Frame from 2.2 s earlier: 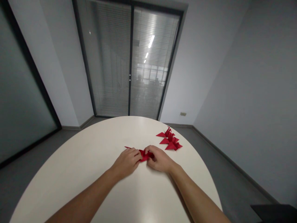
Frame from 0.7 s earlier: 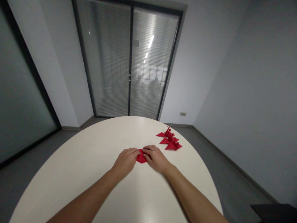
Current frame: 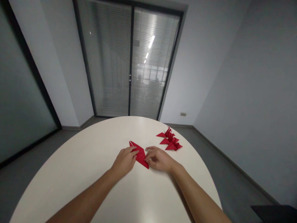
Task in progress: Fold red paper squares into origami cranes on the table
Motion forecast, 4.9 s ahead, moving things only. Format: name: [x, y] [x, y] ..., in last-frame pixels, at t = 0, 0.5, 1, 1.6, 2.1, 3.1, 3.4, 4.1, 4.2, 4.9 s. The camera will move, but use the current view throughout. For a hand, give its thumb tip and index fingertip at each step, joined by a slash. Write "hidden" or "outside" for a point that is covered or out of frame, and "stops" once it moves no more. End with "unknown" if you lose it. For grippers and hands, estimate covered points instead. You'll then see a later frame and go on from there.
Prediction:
folded red origami paper: [140, 154] [141, 156] [142, 160] [142, 158] [142, 158] stops
left hand: [135, 156]/[140, 152] [140, 159]/[142, 151] [142, 167]/[147, 156] [136, 156]/[141, 154] [135, 161]/[141, 156] [138, 160]/[140, 159] [138, 160]/[141, 158] [139, 159]/[141, 157] [138, 159]/[140, 157] [137, 156]/[138, 159]
right hand: [149, 162]/[145, 164] [145, 171]/[141, 152] [147, 162]/[143, 154] [145, 164]/[142, 149] [146, 160]/[142, 152] [149, 155]/[145, 153] [148, 156]/[144, 157] [146, 161]/[144, 159] [146, 161]/[144, 159] [149, 159]/[149, 161]

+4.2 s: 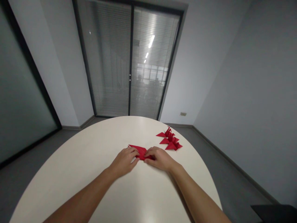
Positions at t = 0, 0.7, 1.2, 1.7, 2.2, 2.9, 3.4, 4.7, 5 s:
left hand: [138, 158]/[140, 157] [137, 156]/[137, 158] [137, 156]/[137, 158] [136, 158]/[138, 159] [136, 157]/[139, 157] [135, 155]/[139, 156] [136, 151]/[138, 148] [137, 158]/[141, 160] [136, 160]/[141, 162]
right hand: [146, 161]/[144, 159] [148, 159]/[149, 161] [149, 161]/[148, 160] [148, 160]/[147, 158] [149, 158]/[148, 158] [152, 157]/[146, 157] [148, 150]/[146, 149] [150, 158]/[144, 157] [148, 165]/[142, 163]

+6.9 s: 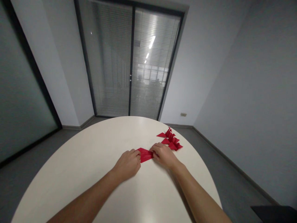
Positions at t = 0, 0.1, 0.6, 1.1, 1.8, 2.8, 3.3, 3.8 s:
folded red origami paper: [144, 155] [144, 155] [144, 156] [144, 157] [143, 156] [140, 154] [137, 149] [137, 150]
left hand: [139, 160]/[140, 161] [141, 160]/[141, 161] [139, 157]/[141, 155] [140, 157]/[143, 156] [140, 159]/[143, 160] [136, 156]/[140, 157] [139, 155]/[140, 151] [138, 156]/[138, 153]
right hand: [155, 153]/[150, 153] [152, 153]/[146, 150] [150, 155]/[143, 150] [151, 156]/[144, 156] [157, 159]/[152, 162] [157, 158]/[157, 160] [140, 164]/[139, 150] [145, 161]/[149, 147]

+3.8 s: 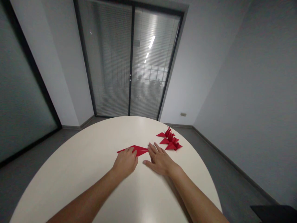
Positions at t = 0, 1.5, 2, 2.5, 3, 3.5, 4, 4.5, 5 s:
folded red origami paper: [135, 151] [141, 155] [141, 155] [141, 156] [141, 156] [141, 156] [139, 156] [140, 147] [143, 153]
left hand: [137, 156]/[137, 153] [137, 158]/[142, 155] [137, 157]/[140, 156] [137, 156]/[139, 157] [136, 157]/[139, 156] [137, 156]/[139, 157] [136, 154]/[138, 154] [136, 151]/[138, 152] [139, 159]/[140, 159]
right hand: [144, 162]/[148, 147] [147, 156]/[142, 155] [149, 157]/[145, 158] [147, 156]/[144, 156] [147, 157]/[143, 158] [146, 157]/[141, 157] [145, 156]/[141, 154] [148, 154]/[146, 143] [147, 159]/[142, 152]

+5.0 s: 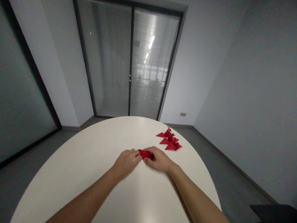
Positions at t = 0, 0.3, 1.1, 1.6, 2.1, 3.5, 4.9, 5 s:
folded red origami paper: [143, 154] [141, 155] [140, 152] [141, 153] [140, 153] [142, 159] [139, 151] [137, 150]
left hand: [139, 160]/[141, 160] [141, 161]/[140, 163] [138, 157]/[140, 159] [137, 154]/[137, 156] [136, 155]/[137, 154] [139, 167]/[144, 157] [139, 164]/[145, 156] [138, 161]/[143, 154]
right hand: [147, 160]/[143, 153] [146, 155]/[145, 156] [146, 159]/[145, 160] [147, 157]/[145, 159] [150, 158]/[145, 159] [148, 157]/[143, 157] [147, 157]/[143, 153] [146, 159]/[141, 155]

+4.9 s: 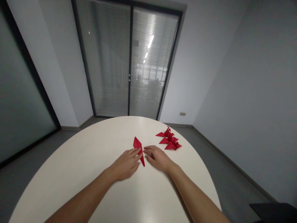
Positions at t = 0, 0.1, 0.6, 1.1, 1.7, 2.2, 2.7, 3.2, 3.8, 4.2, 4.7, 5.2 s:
folded red origami paper: [139, 151] [136, 149] [134, 150] [133, 149] [139, 154] [139, 155] stops
left hand: [139, 163]/[145, 155] [137, 160]/[142, 153] [137, 158]/[140, 152] [136, 157]/[137, 149] [137, 156]/[141, 156] [136, 156]/[139, 155] [136, 154]/[138, 156] [135, 155]/[136, 156] [137, 157]/[136, 157] [137, 157]/[136, 154] [137, 159]/[133, 154] [135, 160]/[133, 155]
right hand: [147, 156]/[142, 152] [145, 158]/[141, 154] [146, 157]/[142, 156] [145, 160]/[145, 154] [144, 157]/[142, 158] [146, 157]/[144, 158] [145, 156]/[145, 158] [145, 156]/[144, 157] [145, 155]/[144, 156] [145, 158]/[143, 158] stops

